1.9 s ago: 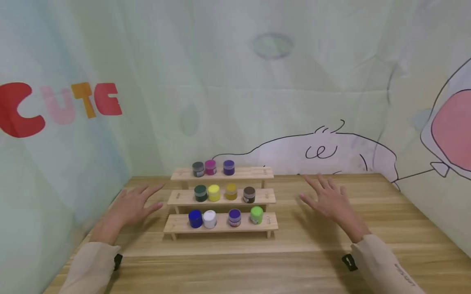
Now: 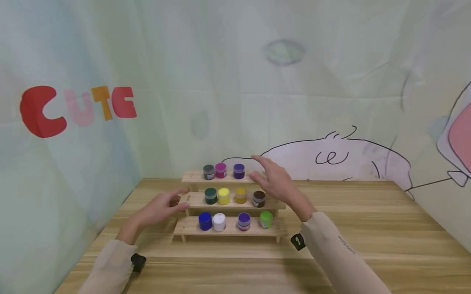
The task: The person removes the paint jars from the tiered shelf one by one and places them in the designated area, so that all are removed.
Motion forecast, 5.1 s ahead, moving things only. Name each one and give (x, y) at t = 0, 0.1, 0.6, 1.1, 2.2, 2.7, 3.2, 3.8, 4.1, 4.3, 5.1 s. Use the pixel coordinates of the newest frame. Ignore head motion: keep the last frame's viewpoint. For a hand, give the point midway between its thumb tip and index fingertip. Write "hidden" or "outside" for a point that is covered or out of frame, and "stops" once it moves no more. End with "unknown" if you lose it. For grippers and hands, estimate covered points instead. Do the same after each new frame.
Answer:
dark purple paint jar: (238, 171) (238, 171) (238, 171) (239, 170) (258, 171) (279, 173) (289, 175) (300, 185) (297, 193) (297, 199) (294, 203)
right hand: (242, 164) (240, 164) (230, 164) (224, 166) (244, 170) (264, 172) (275, 172) (284, 183) (282, 191) (282, 197) (279, 194)

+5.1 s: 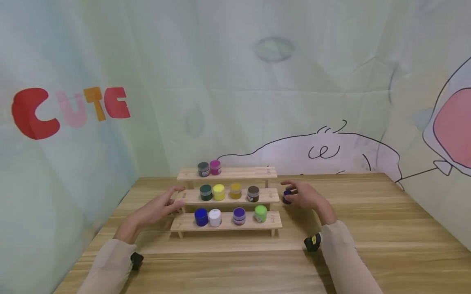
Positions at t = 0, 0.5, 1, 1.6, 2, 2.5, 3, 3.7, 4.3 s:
magenta paint jar: (215, 167) (215, 167) (215, 167) (215, 167) (215, 167) (216, 167) (219, 169) (234, 170) (248, 171)
right hand: (273, 189) (272, 172) (245, 161) (222, 163) (210, 164) (203, 168) (207, 169) (223, 172) (238, 174)

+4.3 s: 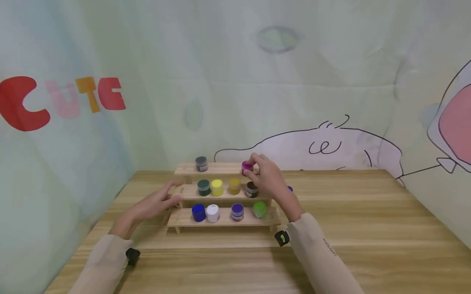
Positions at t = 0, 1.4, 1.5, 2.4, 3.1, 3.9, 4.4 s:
magenta paint jar: (247, 167) (279, 171) (281, 172) (291, 188) (298, 193) stops
right hand: (237, 170) (268, 172) (271, 172) (280, 188) (287, 193) stops

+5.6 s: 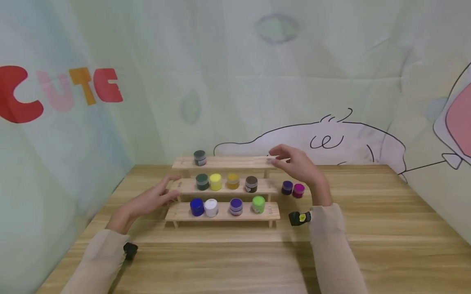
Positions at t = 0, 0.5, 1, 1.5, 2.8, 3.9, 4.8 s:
dark gray paint jar: (200, 158) (200, 158) (200, 158) (200, 158) (199, 158) (222, 159) (245, 159)
right hand: (260, 158) (239, 157) (223, 159) (207, 157) (186, 156) (209, 157) (232, 157)

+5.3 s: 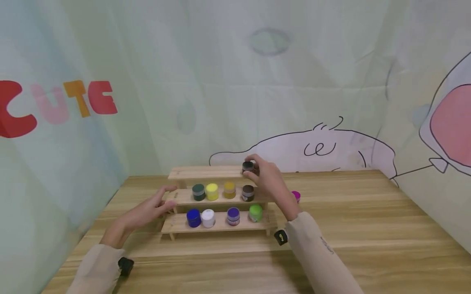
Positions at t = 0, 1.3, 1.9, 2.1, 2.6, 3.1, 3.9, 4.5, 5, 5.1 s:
dark gray paint jar: (249, 168) (273, 166) (285, 176) (286, 180) (293, 183) (303, 186) (311, 193) stops
right hand: (236, 167) (259, 164) (271, 174) (273, 179) (279, 180) (289, 183) (296, 191) (297, 190) (293, 183) (292, 182)

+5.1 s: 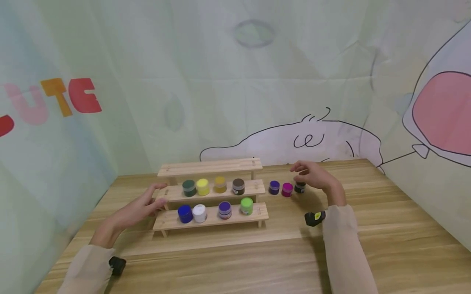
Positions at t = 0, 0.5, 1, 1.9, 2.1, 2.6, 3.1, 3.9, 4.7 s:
brown paint jar: (238, 186) (238, 186) (238, 186) (238, 186) (238, 186) (238, 186) (237, 186) (239, 186) (255, 185)
right hand: (282, 175) (272, 172) (262, 170) (251, 174) (248, 177) (237, 181) (230, 185) (228, 187) (242, 186)

